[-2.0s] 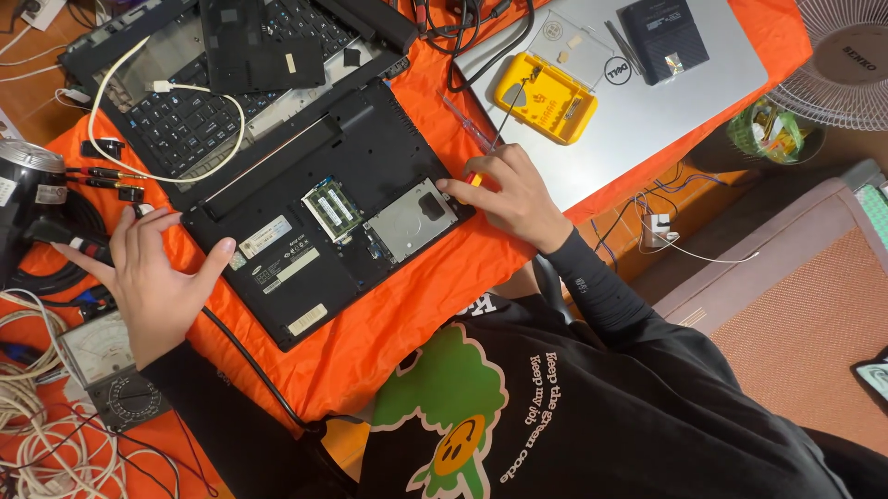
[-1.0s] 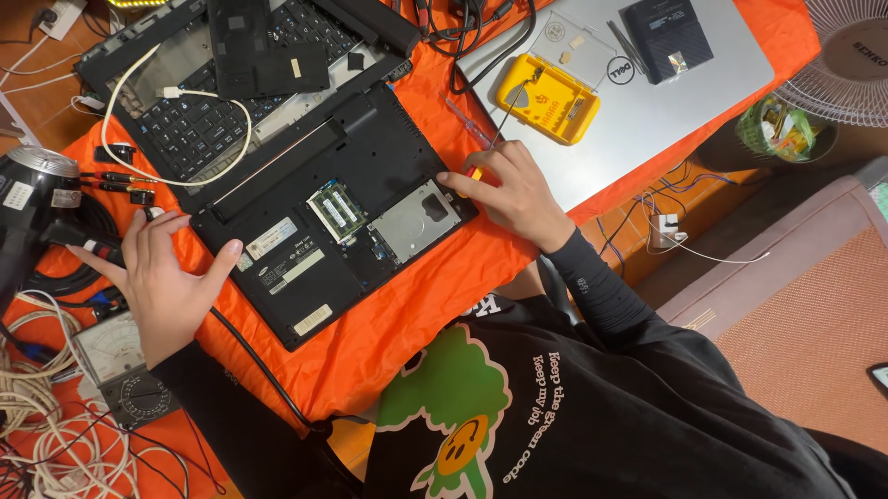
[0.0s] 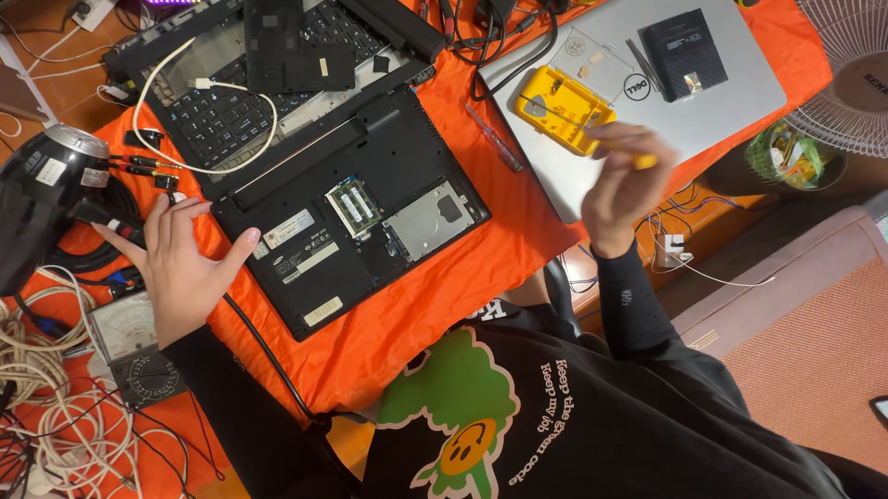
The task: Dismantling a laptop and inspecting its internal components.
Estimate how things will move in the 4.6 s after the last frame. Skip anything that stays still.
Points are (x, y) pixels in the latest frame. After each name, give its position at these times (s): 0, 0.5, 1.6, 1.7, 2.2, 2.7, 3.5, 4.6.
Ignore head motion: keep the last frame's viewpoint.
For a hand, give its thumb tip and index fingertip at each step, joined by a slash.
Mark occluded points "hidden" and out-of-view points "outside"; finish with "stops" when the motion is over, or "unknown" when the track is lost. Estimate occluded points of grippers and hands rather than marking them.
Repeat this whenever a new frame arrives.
yellow-handled screwdriver: (594, 133) (625, 150) (615, 143) stops
right hand: (620, 148)/(627, 141) (678, 171)/(672, 170) (666, 164)/(663, 160) stops

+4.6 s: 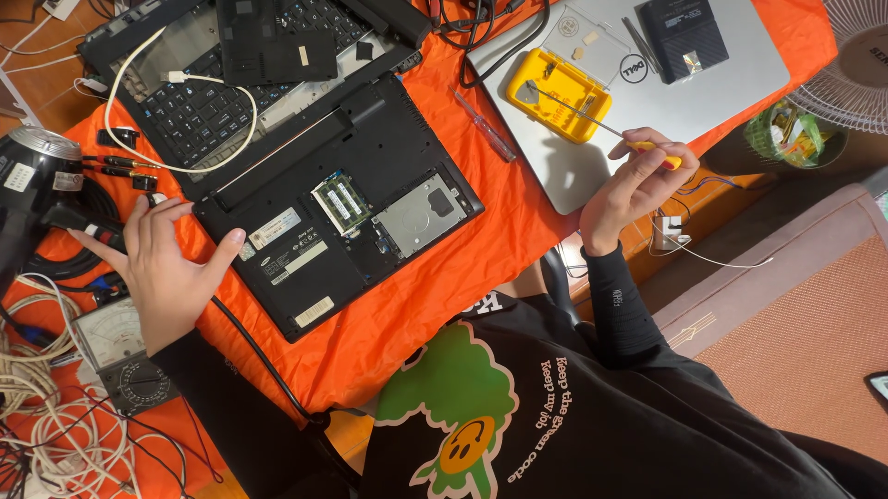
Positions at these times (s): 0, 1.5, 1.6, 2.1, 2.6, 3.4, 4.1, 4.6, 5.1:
yellow-handled screwdriver: (609, 129) (609, 125) (611, 125) (607, 120) (621, 115) (516, 12) (431, 12) (430, 12) outside
left hand: (234, 238)/(187, 225) (236, 237)/(189, 224) (236, 237)/(188, 224) (235, 237)/(189, 225) (232, 235)/(185, 220) (230, 210)/(162, 191) (421, 146)/(398, 110) (418, 144)/(396, 108) (423, 135)/(397, 105)
right hand: (660, 153)/(658, 148) (658, 149)/(654, 146) (658, 148)/(655, 144) (650, 141)/(652, 136) (678, 135)/(675, 131) outside outside outside outside

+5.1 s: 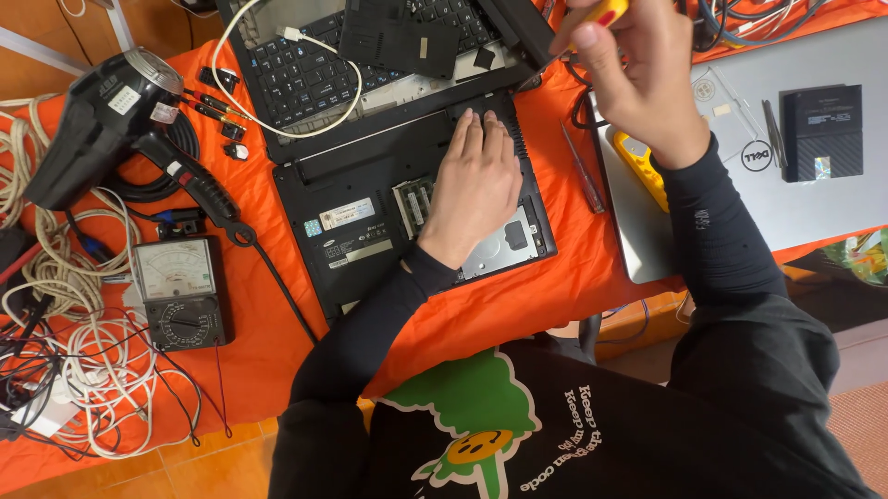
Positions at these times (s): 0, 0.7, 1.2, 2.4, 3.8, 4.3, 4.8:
yellow-handled screwdriver: (572, 46) (527, 27) (525, 37) (525, 35) (535, 33) (537, 35) (532, 27)
right hand: (596, 36)/(588, 26) outside (523, 8)/outside (536, 13)/outside outside outside outside

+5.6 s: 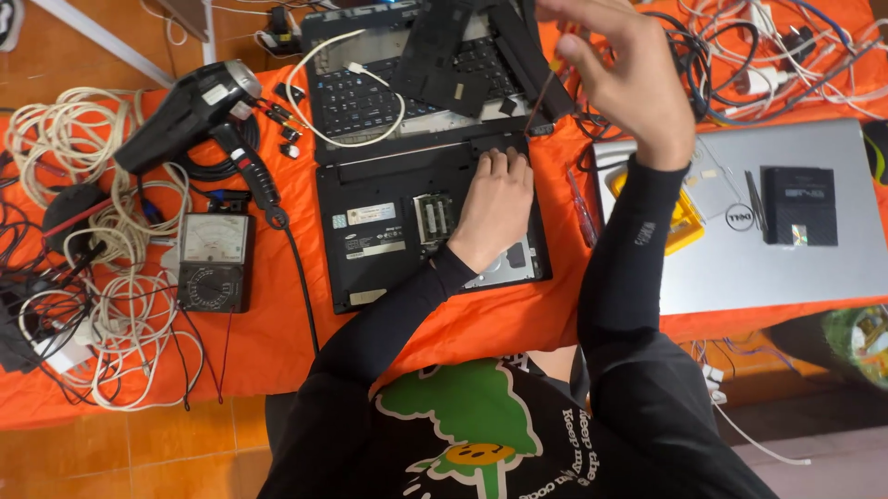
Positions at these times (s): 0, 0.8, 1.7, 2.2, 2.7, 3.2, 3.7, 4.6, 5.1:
yellow-handled screwdriver: (549, 78) (544, 79) (544, 87) (541, 88) (538, 85) stops
right hand: (547, 48)/(547, 21) (544, 49)/(544, 12) (534, 63)/(545, 54) (536, 70)/(539, 44) (533, 67)/(532, 29) (538, 69)/(527, 32) (551, 60)/(535, 34) (539, 68)/(533, 42) (538, 69)/(527, 37)

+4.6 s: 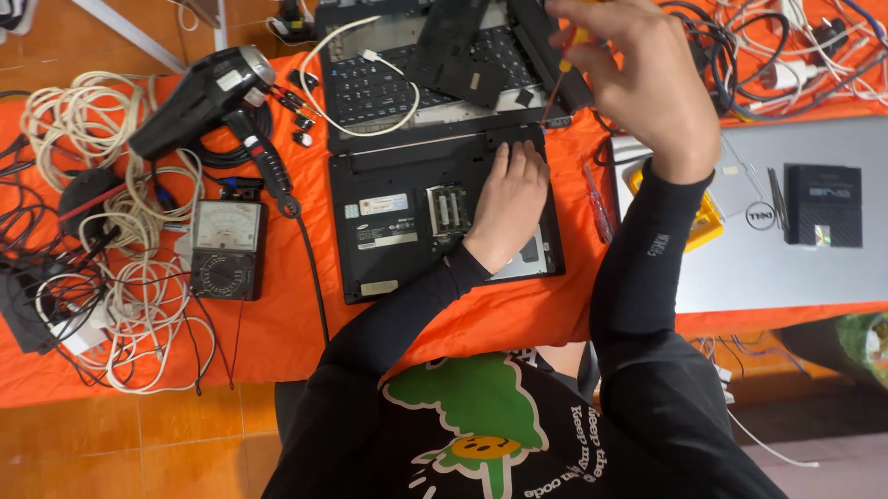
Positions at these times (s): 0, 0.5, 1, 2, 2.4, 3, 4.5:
right hand: (566, 54)/(561, 27) (564, 56)/(555, 21) (549, 56)/(559, 30) (568, 49)/(571, 20) (561, 60)/(564, 27) (561, 50)/(549, 22) (577, 53)/(586, 21)

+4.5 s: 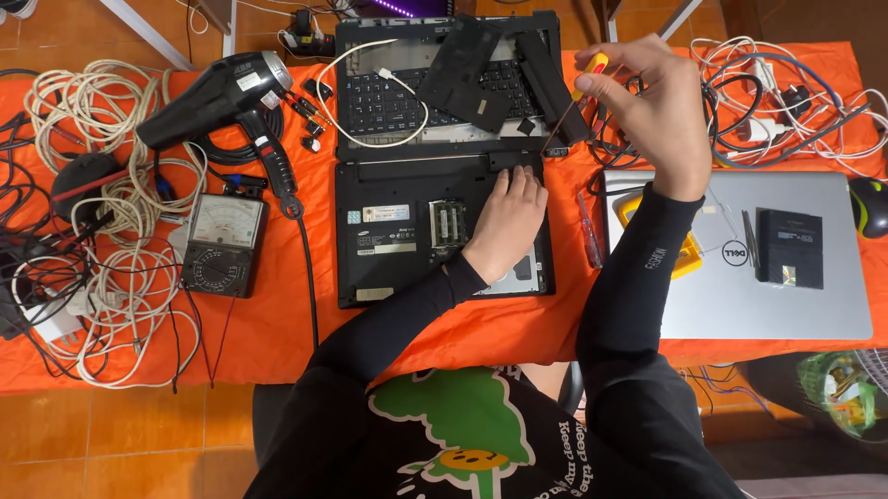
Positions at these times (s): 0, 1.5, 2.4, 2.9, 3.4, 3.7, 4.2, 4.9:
yellow-handled screwdriver: (573, 101) (573, 99) (572, 110) (570, 109) (585, 74) (660, 57) (796, 26) (790, 59)
left hand: (526, 210)/(531, 179) (523, 212)/(528, 179) (519, 211)/(524, 184) (524, 211)/(525, 182) (540, 213)/(520, 186) (525, 203)/(513, 171) (329, 142)/(338, 128) (327, 143)/(334, 133)
right hand: (582, 89)/(591, 63) (587, 73)/(599, 64) (592, 90)/(609, 83) (648, 88)/(648, 106) (674, 73)/(705, 65) (734, 14)/(749, 24) (841, 71)/(808, 58) (844, 72)/(810, 74)

